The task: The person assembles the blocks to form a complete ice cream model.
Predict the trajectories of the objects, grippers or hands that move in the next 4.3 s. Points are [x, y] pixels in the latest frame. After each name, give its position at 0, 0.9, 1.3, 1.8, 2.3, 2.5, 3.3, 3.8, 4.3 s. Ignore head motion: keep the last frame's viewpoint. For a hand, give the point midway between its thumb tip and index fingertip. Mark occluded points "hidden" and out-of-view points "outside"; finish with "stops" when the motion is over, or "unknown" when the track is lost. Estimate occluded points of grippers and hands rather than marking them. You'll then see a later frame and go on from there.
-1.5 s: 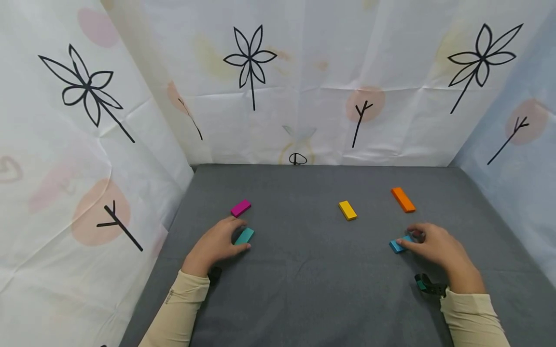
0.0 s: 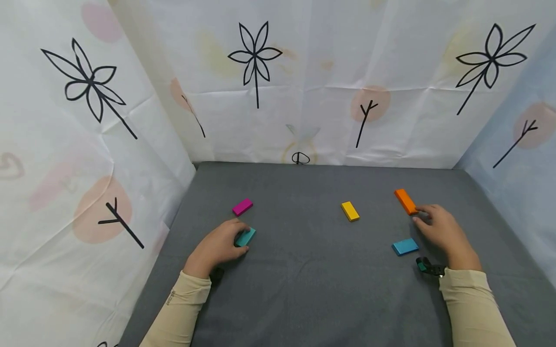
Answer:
long orange block: [407, 201] [406, 200] [405, 201] [405, 201] [404, 203] [402, 203] [391, 212] [385, 215] [381, 219]
right hand: [416, 216] [413, 212] [413, 211] [414, 212] [410, 214] [408, 215] [396, 224] [390, 229] [386, 233]

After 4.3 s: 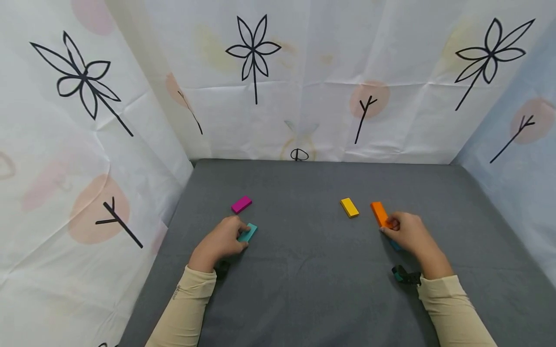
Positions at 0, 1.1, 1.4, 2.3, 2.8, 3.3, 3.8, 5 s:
long orange block: [381, 215] [374, 221] [371, 223] [357, 237] [346, 243] [339, 248] [334, 249] [330, 249]
right hand: [385, 228] [379, 232] [375, 236] [359, 252] [347, 261] [340, 266] [333, 267] [336, 258]

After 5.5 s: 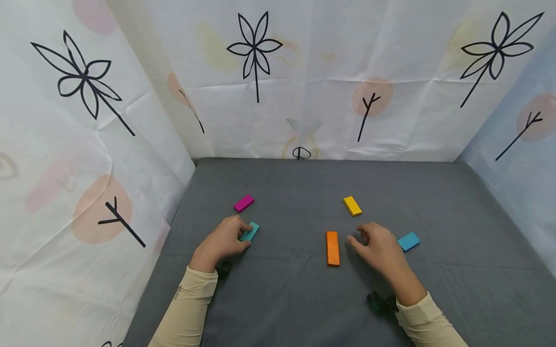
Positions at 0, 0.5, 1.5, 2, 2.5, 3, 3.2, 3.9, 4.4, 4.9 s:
teal block: [250, 232] [250, 232] [255, 231] [258, 229] [266, 226] [278, 225] [282, 224] [296, 222] [307, 222] [321, 223]
left hand: [249, 237] [250, 237] [250, 240] [253, 239] [262, 234] [272, 232] [276, 230] [290, 227] [301, 227] [314, 227]
right hand: [353, 237] [358, 215] stops

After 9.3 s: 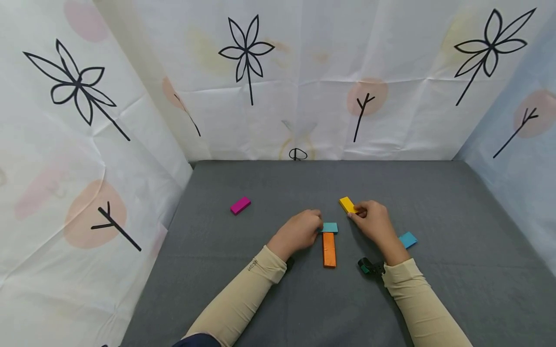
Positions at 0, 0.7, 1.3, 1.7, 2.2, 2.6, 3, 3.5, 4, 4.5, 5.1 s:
yellow block: [347, 206] [345, 206] [338, 209] [334, 211] [332, 214] [330, 215] stops

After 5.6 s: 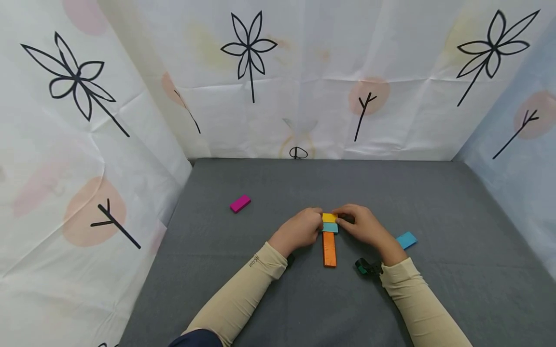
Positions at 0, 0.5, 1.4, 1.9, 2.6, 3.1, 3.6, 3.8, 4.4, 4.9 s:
left hand: [320, 231] [320, 231] [318, 234] [318, 233] [318, 233] [322, 235] [319, 234] [318, 228] [290, 215] [262, 205]
right hand: [335, 218] [341, 220] [385, 224] [406, 231] [407, 241] stops

